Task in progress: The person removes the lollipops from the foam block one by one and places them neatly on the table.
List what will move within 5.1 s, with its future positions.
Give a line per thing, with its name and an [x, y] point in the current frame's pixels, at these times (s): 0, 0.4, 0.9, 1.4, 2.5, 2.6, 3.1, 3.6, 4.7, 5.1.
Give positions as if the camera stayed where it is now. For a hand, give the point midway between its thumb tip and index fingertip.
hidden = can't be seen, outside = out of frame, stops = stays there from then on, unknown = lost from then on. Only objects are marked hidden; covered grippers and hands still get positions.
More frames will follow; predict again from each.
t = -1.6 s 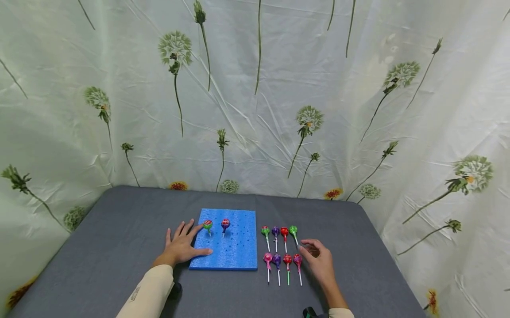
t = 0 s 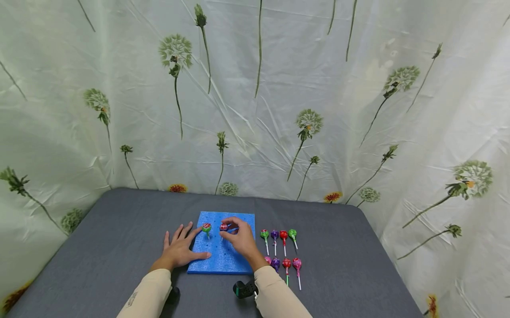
purple lollipop: [224, 228] [224, 228] [233, 225] [256, 226] [292, 243] [296, 245] [310, 255] [308, 262] stops
right hand: [217, 228] [219, 229] [227, 225] [252, 229] [289, 244] [293, 246] [306, 255] [305, 262] [307, 261] [307, 245]

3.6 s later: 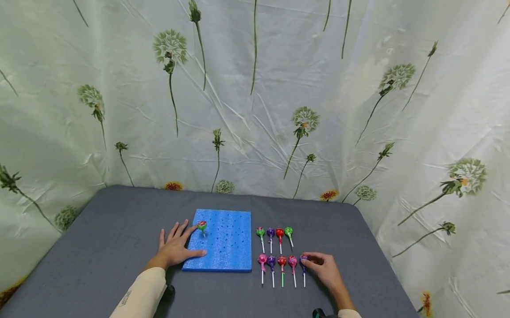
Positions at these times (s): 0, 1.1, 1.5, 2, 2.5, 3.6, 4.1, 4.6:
right hand: [300, 259] [302, 259] [302, 243] [272, 226] [234, 224] [196, 229] stops

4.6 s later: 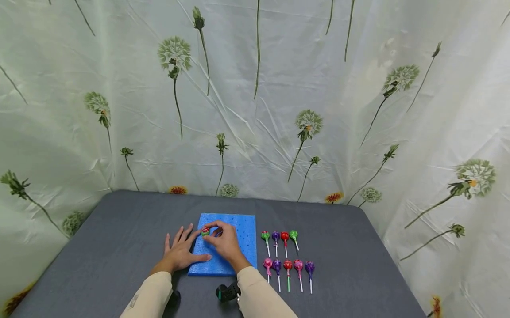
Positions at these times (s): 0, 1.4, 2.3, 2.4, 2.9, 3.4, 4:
green and red lollipop: [206, 232] [261, 232] [295, 247] [299, 248] [316, 257] [324, 266] [322, 269]
right hand: [200, 233] [257, 234] [293, 247] [296, 248] [314, 257] [322, 264] [320, 269]

